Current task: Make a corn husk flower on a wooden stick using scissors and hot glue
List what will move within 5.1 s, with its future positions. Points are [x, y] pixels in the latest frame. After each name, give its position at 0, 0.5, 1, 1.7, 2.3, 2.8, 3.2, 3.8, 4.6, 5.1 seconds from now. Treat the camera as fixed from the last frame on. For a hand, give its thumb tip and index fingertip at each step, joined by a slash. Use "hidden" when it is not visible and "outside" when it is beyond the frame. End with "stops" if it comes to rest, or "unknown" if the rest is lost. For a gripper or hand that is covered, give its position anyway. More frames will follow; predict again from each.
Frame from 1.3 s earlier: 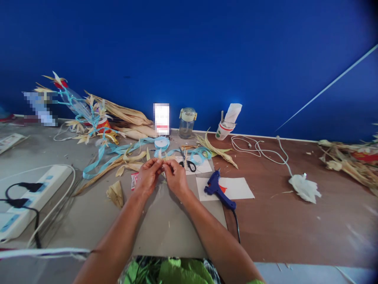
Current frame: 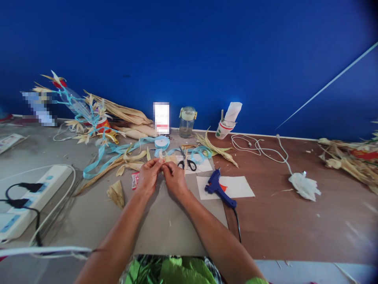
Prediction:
blue hot glue gun: [215, 185] [215, 185] [215, 187] [209, 190] stops
small folded corn husk piece: [161, 160] [161, 159] [163, 158] [168, 162] [165, 158] [166, 159] [166, 160] [170, 160] stops
left hand: [165, 161]/[163, 162] [163, 160]/[161, 162] [165, 162]/[164, 164] [168, 162]/[166, 165] [165, 162]/[165, 163] [167, 163]/[166, 164] [167, 164]/[167, 166] [169, 164]/[167, 167] [171, 166]/[171, 167] [170, 166]/[171, 168]
right hand: [164, 166]/[161, 169] [182, 154]/[181, 153] [221, 196]/[222, 186] [190, 163]/[185, 161] [169, 161]/[166, 163] [171, 163]/[169, 162] [170, 162]/[168, 163] [175, 162]/[174, 162] [176, 162]/[175, 163] [177, 160]/[176, 164]

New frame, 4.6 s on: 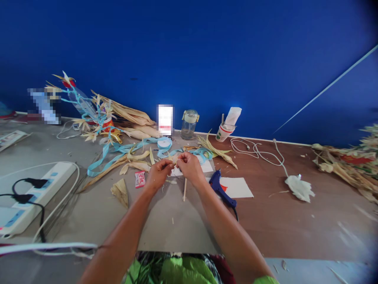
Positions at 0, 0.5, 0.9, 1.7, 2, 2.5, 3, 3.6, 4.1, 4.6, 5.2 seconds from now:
blue hot glue gun: [216, 184] [216, 184] [216, 184] [216, 184] [216, 184] [214, 185] [215, 186] [205, 171] [205, 159] [202, 162] [203, 163]
small folded corn husk piece: [174, 159] [175, 159] [174, 159] [175, 160] [175, 160] [173, 160] [171, 160] [170, 161] [178, 167] [185, 173] [186, 173]
left hand: [175, 165]/[174, 166] [174, 165]/[174, 167] [174, 166]/[174, 169] [175, 166]/[175, 167] [174, 166]/[174, 168] [173, 163]/[172, 166] [171, 162]/[170, 164] [171, 161]/[169, 164] [180, 168]/[178, 171] [187, 177]/[184, 180] [188, 178]/[185, 181]
right hand: [180, 162]/[178, 162] [181, 160]/[180, 163] [179, 162]/[177, 164] [179, 161]/[177, 165] [178, 160]/[178, 163] [220, 185]/[223, 178] [221, 193]/[219, 185] [203, 179]/[196, 168] [192, 169]/[191, 164] [190, 171]/[191, 162] [189, 172]/[190, 165]

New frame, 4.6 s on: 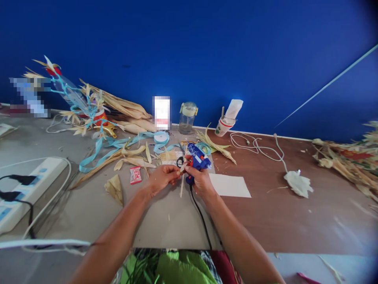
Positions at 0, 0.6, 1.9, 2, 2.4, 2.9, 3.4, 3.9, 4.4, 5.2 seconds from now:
blue hot glue gun: [198, 159] [198, 160] [200, 160] [198, 161] [188, 169] [186, 170] stops
small folded corn husk piece: [182, 169] [183, 169] [178, 160] [174, 158] [167, 154] stops
left hand: [184, 173]/[181, 177] [185, 174]/[181, 177] [178, 163]/[175, 167] [176, 161]/[172, 165] [167, 156]/[164, 159] stops
right hand: [187, 167]/[188, 158] [186, 168]/[187, 160] [189, 164]/[188, 159] [189, 166]/[187, 161] [180, 177]/[179, 174] [179, 178]/[180, 178] stops

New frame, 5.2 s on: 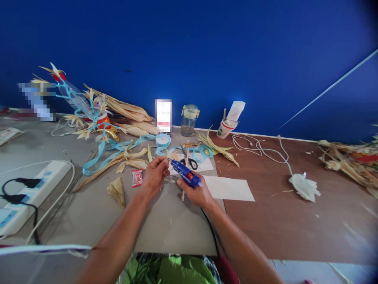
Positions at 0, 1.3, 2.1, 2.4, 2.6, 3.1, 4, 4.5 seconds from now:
blue hot glue gun: [186, 174] [189, 172] [206, 164] [216, 173] [216, 182] [214, 185] stops
right hand: [179, 181]/[185, 182] [181, 178]/[185, 181] [196, 167]/[197, 165] [211, 181]/[214, 174] [217, 191]/[218, 182] [218, 194]/[218, 184] [175, 160]/[175, 162] [179, 164]/[179, 159]

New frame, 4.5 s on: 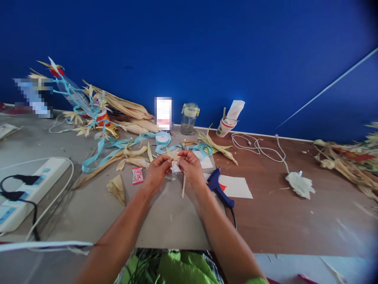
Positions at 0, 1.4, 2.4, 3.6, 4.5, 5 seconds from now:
right hand: [180, 162]/[179, 156] [174, 162]/[174, 161] [178, 159]/[174, 161] [179, 160]/[177, 164] stops

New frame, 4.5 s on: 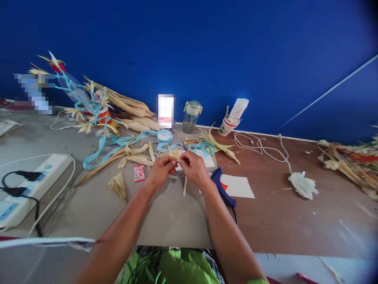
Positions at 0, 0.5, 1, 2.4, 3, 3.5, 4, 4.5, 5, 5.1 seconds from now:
blue hot glue gun: [217, 180] [217, 180] [217, 180] [217, 180] [215, 183] [217, 183] [248, 167] [190, 167] [186, 170] [186, 170]
small folded corn husk piece: [178, 159] [178, 159] [176, 156] [177, 155] [166, 154] stops
left hand: [179, 162]/[178, 163] [180, 162]/[178, 165] [177, 160]/[174, 162] [174, 158]/[170, 160] [168, 155]/[163, 157] [168, 155]/[163, 157] [168, 155]/[163, 157] [168, 154]/[164, 156] [170, 156]/[167, 157] [170, 156]/[167, 157]
right hand: [181, 161]/[180, 163] [181, 160]/[179, 162] [188, 154]/[186, 152] [183, 154]/[182, 158] [225, 194]/[229, 182] [228, 197]/[228, 183] [228, 182]/[226, 173] [184, 175]/[186, 167] [182, 178]/[182, 174] [182, 177]/[183, 174]

